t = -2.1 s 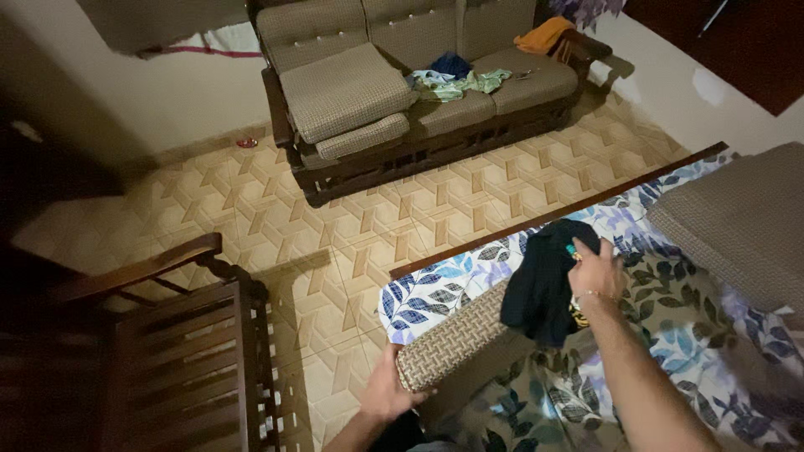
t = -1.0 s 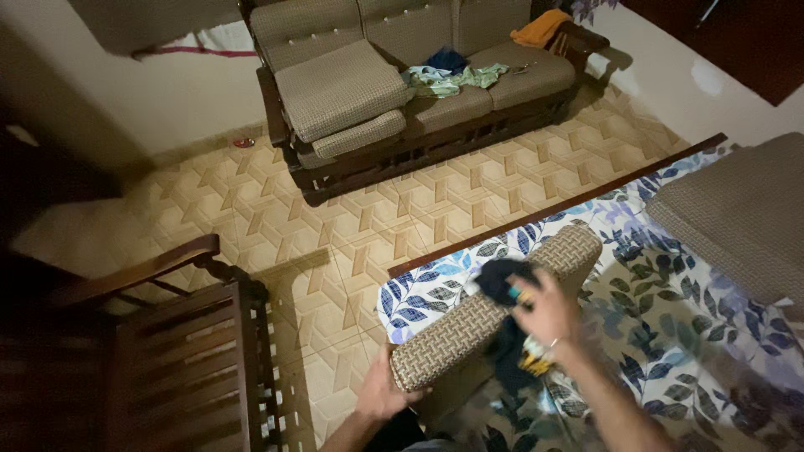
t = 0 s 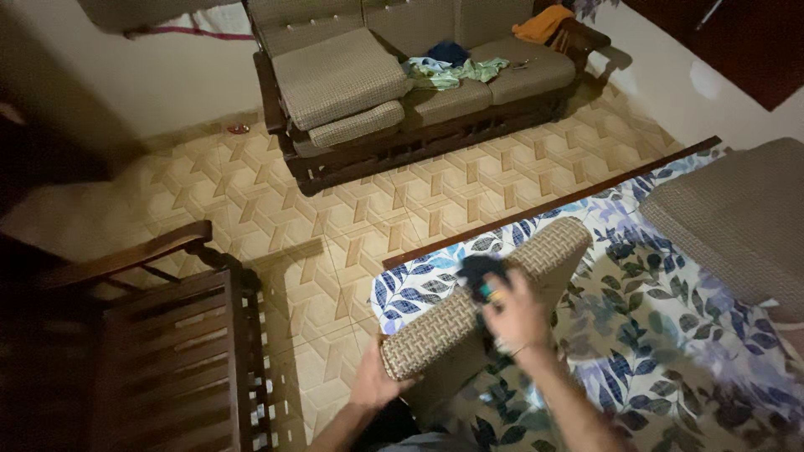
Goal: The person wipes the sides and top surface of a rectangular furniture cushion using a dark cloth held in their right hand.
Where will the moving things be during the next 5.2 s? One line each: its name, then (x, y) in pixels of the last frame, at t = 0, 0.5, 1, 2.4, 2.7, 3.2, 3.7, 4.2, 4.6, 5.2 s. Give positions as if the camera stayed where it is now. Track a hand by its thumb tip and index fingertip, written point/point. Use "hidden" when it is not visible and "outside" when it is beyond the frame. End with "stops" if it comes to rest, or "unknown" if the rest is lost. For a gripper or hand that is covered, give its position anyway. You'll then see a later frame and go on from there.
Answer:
brown woven cushion: (490, 314) (493, 317) (497, 308) (489, 332) (470, 341) (465, 369) stops
dark cloth with colorful print: (487, 286) (518, 294) (422, 334) (443, 308) (446, 361) (529, 388) (435, 414) (478, 366) (491, 408) (441, 366)
left hand: (419, 378)/(392, 328) (429, 380)/(396, 327) (423, 375)/(391, 333) (434, 377)/(399, 337) (390, 369)/(386, 363) (381, 402)/(382, 396) (372, 420)/(377, 413) (374, 419)/(379, 426) (376, 417)/(379, 417) (378, 409)/(376, 405)
right hand: (486, 308)/(492, 278) (513, 304)/(520, 274) (435, 364)/(422, 325) (459, 318)/(448, 290) (451, 365)/(447, 340) (525, 365)/(536, 357) (455, 443)/(422, 413) (460, 351)/(457, 326) (504, 424)/(491, 394) (413, 369)/(403, 337)

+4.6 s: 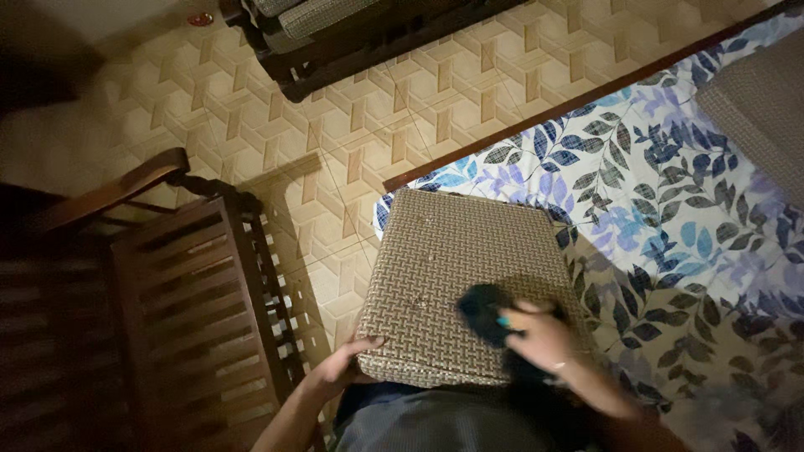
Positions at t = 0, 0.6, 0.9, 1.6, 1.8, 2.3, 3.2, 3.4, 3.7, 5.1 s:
dark cloth with colorful print: (500, 324) (448, 286) (514, 338) (451, 324) (527, 310) (464, 236) (534, 275) (483, 234) (445, 276) (500, 250)
left hand: (381, 338)/(386, 334) (382, 330)/(382, 322) (381, 334)/(384, 329) (376, 339)/(382, 340) (380, 343)/(373, 331) (378, 336)/(352, 316) (441, 303)/(424, 281) (439, 304)/(425, 285) (408, 296)/(394, 280) (364, 264)/(384, 254)
right hand: (513, 339)/(501, 310) (418, 289)/(407, 257) (526, 353)/(516, 322) (458, 354)/(429, 317) (532, 318)/(530, 291) (442, 220)/(442, 209) (524, 259)/(526, 237) (459, 226)/(460, 217) (433, 291)/(414, 261) (489, 251)/(486, 230)

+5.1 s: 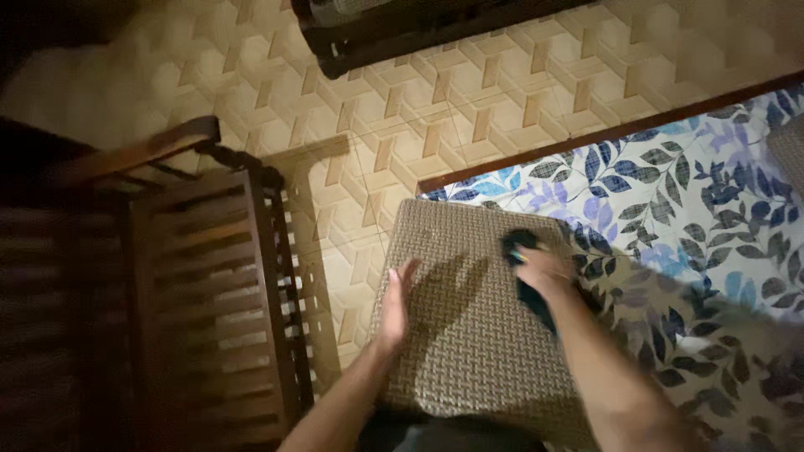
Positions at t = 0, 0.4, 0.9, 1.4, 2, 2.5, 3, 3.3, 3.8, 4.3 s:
brown woven cushion: (484, 311) (490, 306) (482, 306) (484, 304) (482, 295) (484, 298) (476, 299) (485, 302) (478, 299) (488, 296)
dark cloth with colorful print: (530, 270) (500, 340) (498, 296) (574, 353) (537, 361) (474, 309) (572, 346) (470, 323) (564, 339) (496, 355)
left hand: (391, 271)/(410, 258) (389, 262)/(416, 250) (383, 259)/(418, 253) (386, 254)/(422, 249) (378, 251)/(415, 244) (383, 249)/(419, 244) (380, 251)/(417, 246) (382, 252)/(419, 247) (378, 249)/(413, 244) (372, 247)/(411, 239)
right hand: (519, 269)/(519, 245) (499, 366)/(484, 330) (482, 301)/(473, 270) (560, 330)/(561, 307) (534, 365)/(528, 333) (454, 312)/(449, 282) (569, 326)/(569, 303) (443, 330)/(436, 295) (559, 322)/(558, 300) (497, 379)/(481, 342)

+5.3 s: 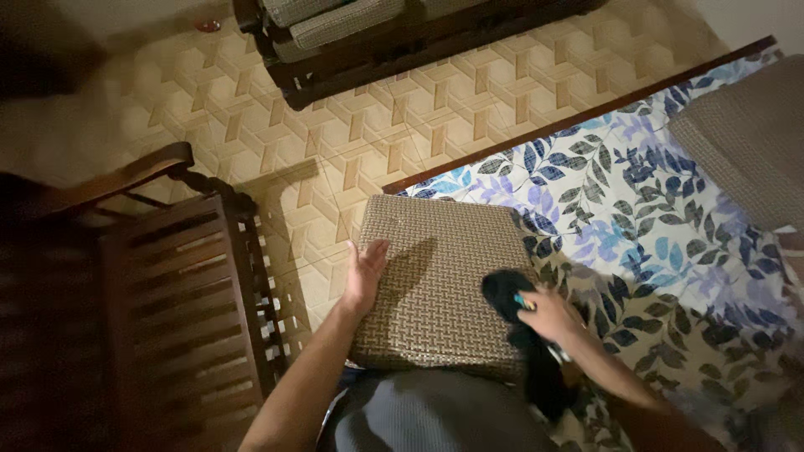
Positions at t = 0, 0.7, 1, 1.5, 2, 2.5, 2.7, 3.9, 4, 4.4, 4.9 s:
brown woven cushion: (443, 284) (454, 281) (447, 282) (450, 283) (455, 284) (442, 281) (448, 279) (455, 283) (458, 280) (462, 259) (451, 272)
dark cloth with colorful print: (525, 326) (508, 332) (496, 284) (501, 333) (446, 289) (522, 318) (483, 279) (476, 253) (452, 243) (402, 254) (418, 326)
left hand: (349, 243)/(382, 238) (353, 241)/(385, 238) (353, 241)/(385, 237) (352, 243)/(385, 238) (354, 238)/(385, 236) (351, 238)/(383, 235) (354, 236)/(383, 233) (351, 297)/(384, 288) (352, 303)/(386, 292) (362, 287)/(371, 263) (368, 213)/(405, 208)
right hand: (519, 312)/(519, 290) (509, 346)/(503, 320) (484, 278)/(481, 255) (510, 348)/(493, 324) (428, 294)/(415, 274) (512, 301)/(513, 279) (464, 273)/(458, 249) (458, 234)/(460, 221) (434, 228)/(434, 217) (375, 263)/(370, 243) (400, 357)/(388, 342)

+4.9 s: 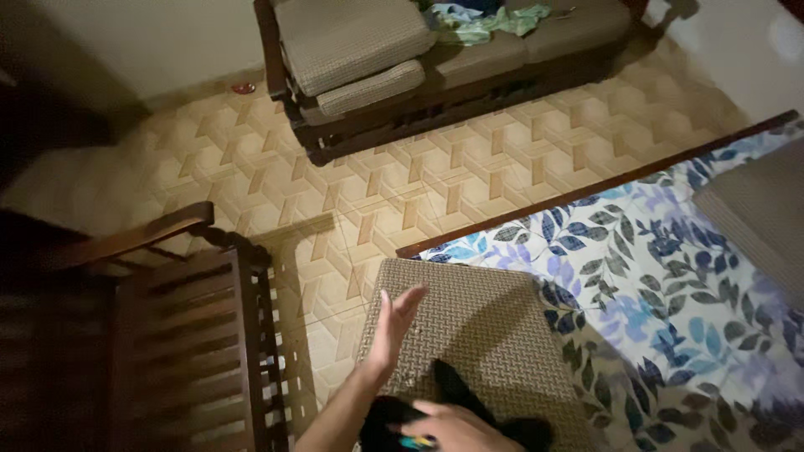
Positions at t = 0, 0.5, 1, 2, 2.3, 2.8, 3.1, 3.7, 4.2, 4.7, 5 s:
dark cloth with colorful print: (433, 414) (538, 382) (487, 420) (531, 399) (467, 366) (536, 404) (465, 366) (525, 383) (484, 416) (466, 349) (470, 427)
left hand: (381, 293)/(417, 282) (366, 323)/(403, 316) (346, 326)/(385, 314) (359, 326)/(391, 316) (361, 327)/(390, 315) (361, 328)/(391, 317) (361, 324)/(391, 313) (362, 329)/(388, 318) (358, 330)/(388, 318) (360, 327)/(388, 318) (355, 336)/(379, 324)
right hand: outside/(402, 432) (533, 371)/(535, 351) (494, 445)/(481, 411) (519, 386)/(522, 369) (442, 367)/(435, 334) (521, 384)/(525, 361) (446, 370)/(439, 338) (508, 362)/(511, 343) (492, 443)/(481, 411) (444, 350)/(442, 323) outside/(455, 419)

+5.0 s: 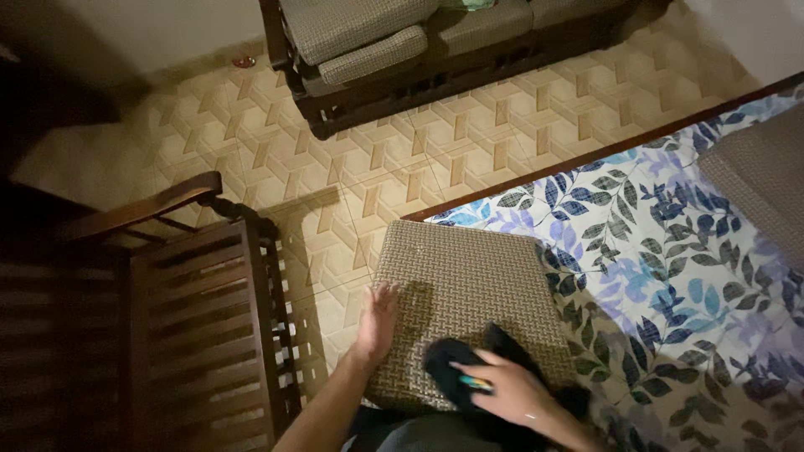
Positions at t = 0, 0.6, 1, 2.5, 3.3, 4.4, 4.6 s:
dark cloth with colorful print: (475, 372) (487, 305) (455, 328) (485, 314) (542, 352) (446, 332) (477, 372)
right hand: (482, 398)/(461, 365) (464, 308)/(463, 290) (443, 342)/(422, 320) (487, 303)/(489, 284) (539, 329)/(544, 312) (439, 348)/(424, 322) (484, 395)/(466, 357)

